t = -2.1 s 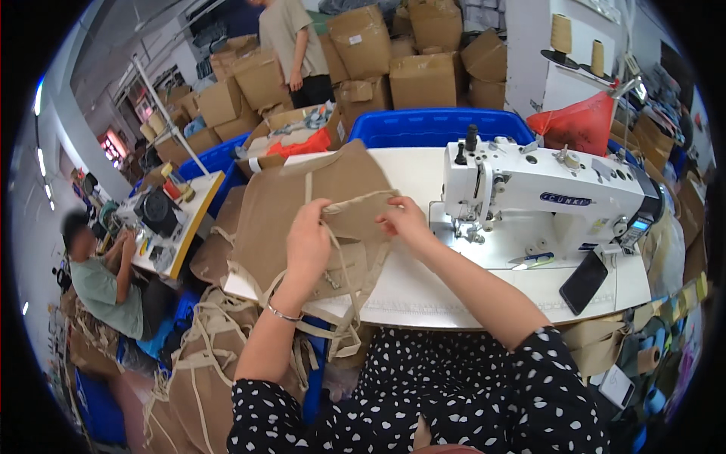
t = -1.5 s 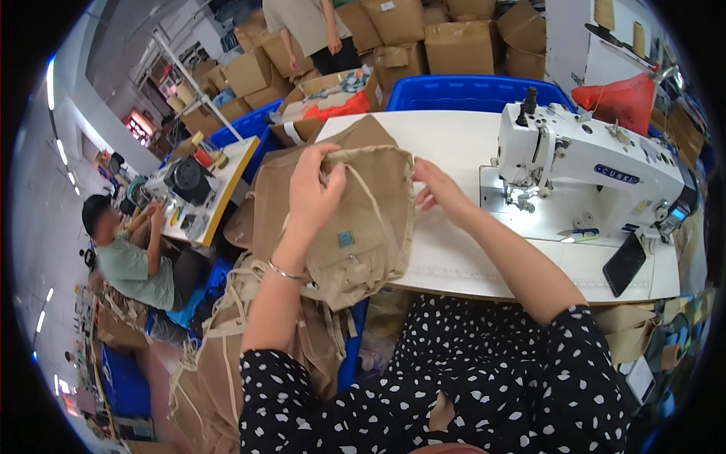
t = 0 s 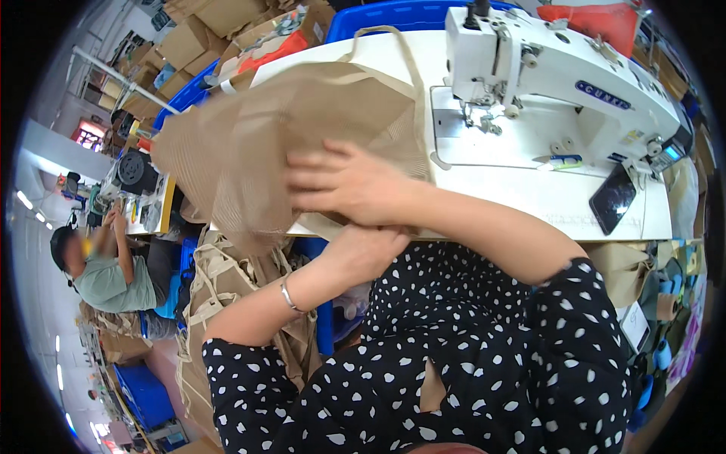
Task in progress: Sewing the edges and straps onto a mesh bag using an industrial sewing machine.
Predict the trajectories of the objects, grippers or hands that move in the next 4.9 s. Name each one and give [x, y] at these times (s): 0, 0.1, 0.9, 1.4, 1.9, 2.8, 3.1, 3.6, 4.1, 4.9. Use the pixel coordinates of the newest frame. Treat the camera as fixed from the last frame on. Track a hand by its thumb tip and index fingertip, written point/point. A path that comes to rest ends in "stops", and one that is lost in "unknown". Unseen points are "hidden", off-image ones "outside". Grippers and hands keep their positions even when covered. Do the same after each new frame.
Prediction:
tan mesh bag with beige straps: [289, 148] [302, 149] [278, 163] [278, 116] [291, 107] [298, 103] [296, 106] [289, 107] [286, 111] [274, 118]
left hand: [389, 248]/[403, 227] [392, 247]/[403, 227] [393, 223]/[406, 200] [368, 159]/[379, 139] [362, 157]/[368, 140] [378, 176]/[385, 152] [381, 176]/[388, 150] [376, 176]/[385, 154] [379, 181]/[389, 161] [391, 177]/[394, 162]
right hand: [316, 209]/[294, 193] [313, 212]/[303, 205] [413, 176]/[407, 170] [394, 142]/[389, 129] [394, 147]/[393, 129] [395, 154]/[399, 151] [395, 155]/[399, 148] [407, 153]/[405, 141] [409, 154]/[412, 147] [416, 166]/[415, 154]

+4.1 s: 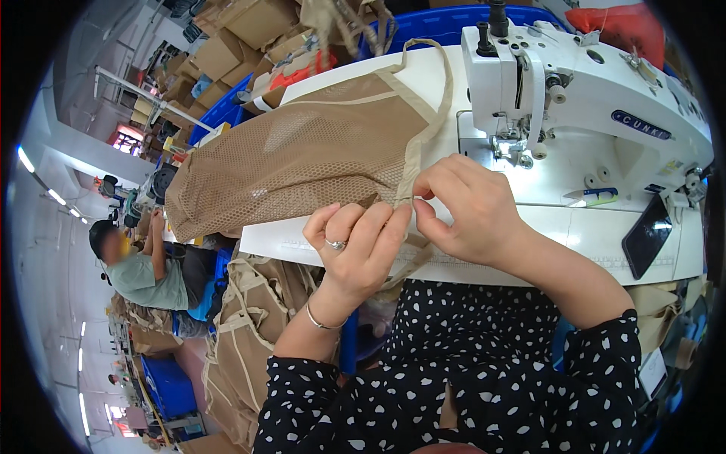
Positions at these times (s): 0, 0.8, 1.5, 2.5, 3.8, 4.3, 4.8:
tan mesh bag with beige straps: [295, 157] [285, 159] [343, 149] [343, 133] hidden hidden hidden
tan mesh bag with beige straps: hidden hidden [239, 175] [246, 175] [338, 148] [339, 154] [298, 202]
left hand: [394, 226]/[402, 208] [408, 220]/[411, 206] [213, 195]/[211, 194] [189, 153]/[194, 151] [380, 142]/[406, 73] [334, 130]/[368, 106] [320, 162]/[357, 120]
right hand: [425, 199]/[426, 194] [435, 209]/[432, 198] [478, 186]/[460, 180] [457, 207]/[445, 193] [509, 258]/[488, 157] [559, 184]/[528, 162] [502, 222]/[566, 120]

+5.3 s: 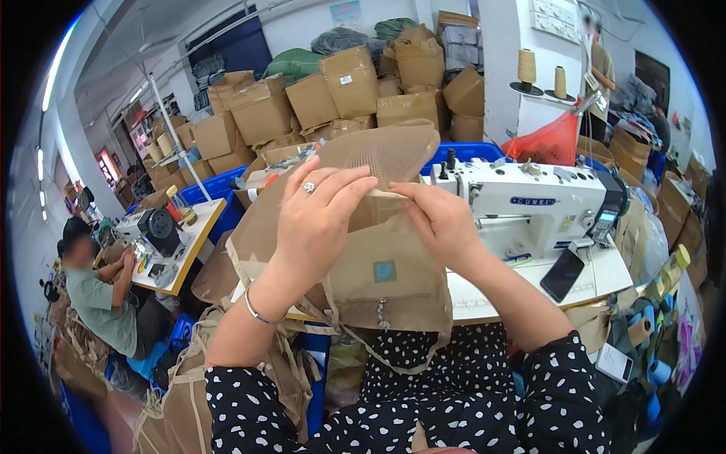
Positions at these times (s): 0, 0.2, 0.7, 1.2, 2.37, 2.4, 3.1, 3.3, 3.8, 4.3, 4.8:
tan mesh bag with beige straps: [352, 233] [338, 235] [341, 222] [351, 202] [377, 162] [377, 163] [373, 161] [370, 161] [367, 167] stops
left hand: [346, 197]/[367, 180] [340, 197]/[356, 184] [364, 215]/[367, 209] [357, 181]/[364, 174] [391, 112]/[387, 111] [391, 113]/[387, 112] [377, 109]/[373, 107] [374, 108]/[368, 107] [367, 102]/[359, 103] [362, 101]/[353, 103] [355, 100]/[349, 101]
right hand: [405, 205]/[397, 188] [399, 206]/[396, 198] [405, 212]/[399, 194] [390, 235]/[393, 201] [371, 299]/[368, 276] stops

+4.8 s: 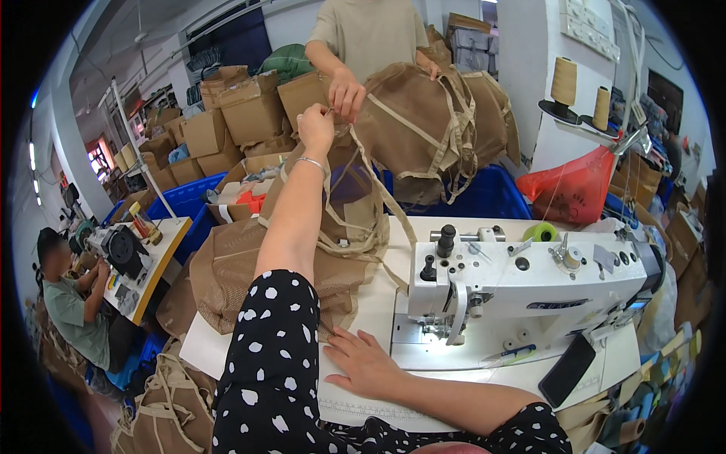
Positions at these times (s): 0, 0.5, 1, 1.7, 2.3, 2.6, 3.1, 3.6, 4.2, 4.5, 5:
tan mesh bag with beige straps: [240, 277] [240, 277] [280, 279] [278, 293] [282, 336] [289, 341] [285, 314] [279, 321] [281, 348] [304, 317] [316, 307]
tan mesh bag with beige straps: [338, 199] [379, 138] hidden hidden hidden hidden hidden hidden hidden hidden hidden
left hand: [333, 111]/[325, 112] [354, 141]/[349, 122] [313, 360]/[317, 340] [322, 359]/[329, 346] [326, 392]/[340, 366] outside/[302, 449] [360, 313]/[376, 285] [360, 328]/[384, 307] [351, 386]/[356, 365] [386, 348]/[396, 318] [391, 349]/[411, 328]
right hand: [329, 379]/[329, 349] [329, 380]/[329, 348] [343, 365]/[337, 340] [363, 343]/[352, 308] [365, 364]/[361, 355] [378, 357]/[372, 350] [375, 395]/[369, 390] [375, 442]/[364, 434] [369, 343]/[365, 352] [411, 357]/[413, 328] [414, 379]/[410, 363]

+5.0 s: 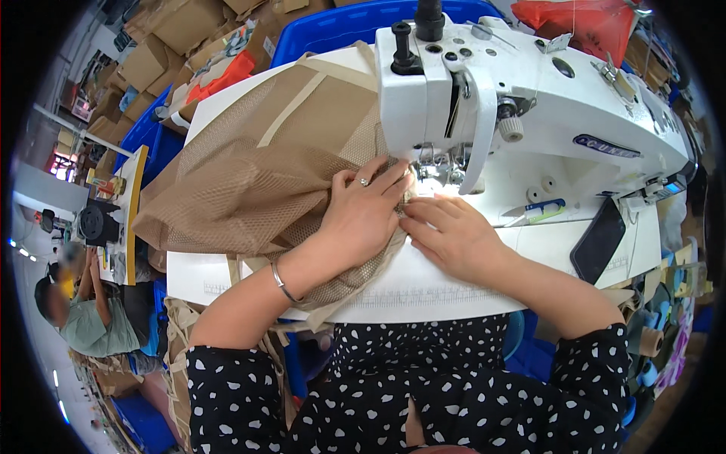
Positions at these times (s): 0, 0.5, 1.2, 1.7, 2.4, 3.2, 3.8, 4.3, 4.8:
tan mesh bag with beige straps: [272, 176] [281, 178] [281, 193] [274, 189] [278, 199] [289, 205] [285, 219] [284, 207] [287, 198]
left hand: [384, 208]/[405, 176] [394, 197]/[404, 178] [408, 210]/[416, 181] [406, 214]/[419, 186] [405, 232]/[423, 205] [355, 296]/[372, 260] [378, 289]/[397, 266] [395, 278]/[415, 251] [408, 262]/[421, 240]
right hand: [418, 246]/[410, 225] [426, 234]/[417, 213] [440, 213]/[429, 188] [442, 207]/[435, 185] [442, 206]/[433, 182] [423, 256]/[410, 237] [437, 269]/[424, 254] [440, 255]/[426, 243] [446, 227]/[432, 214]

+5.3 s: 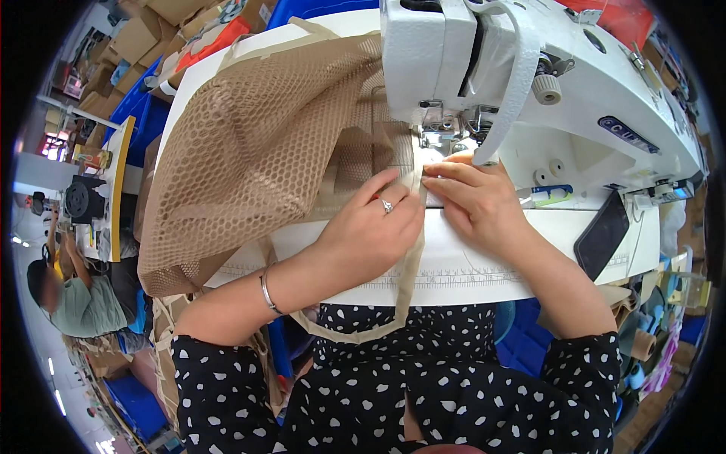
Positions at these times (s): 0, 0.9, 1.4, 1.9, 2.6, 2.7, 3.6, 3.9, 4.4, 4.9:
tan mesh bag with beige straps: [267, 153] [262, 124] [265, 118] [267, 114] [270, 115] [269, 114] [265, 120] [258, 114] [199, 156] [273, 148]
left hand: [398, 232]/[416, 207] [398, 234]/[418, 207] [401, 232]/[422, 211] [398, 224]/[424, 210] [416, 241]/[430, 210] [417, 242]/[430, 210] [408, 245]/[431, 207] [324, 198]/[312, 156] [253, 202]/[240, 141] [279, 184]/[282, 142]
right hand: [446, 199]/[430, 183] [446, 196]/[431, 179] [450, 200]/[432, 183] [444, 199]/[430, 180] [448, 194]/[429, 178] [448, 193]/[430, 178] [451, 187]/[434, 169] [442, 187]/[427, 167] [403, 242]/[381, 224] [416, 250]/[398, 233]

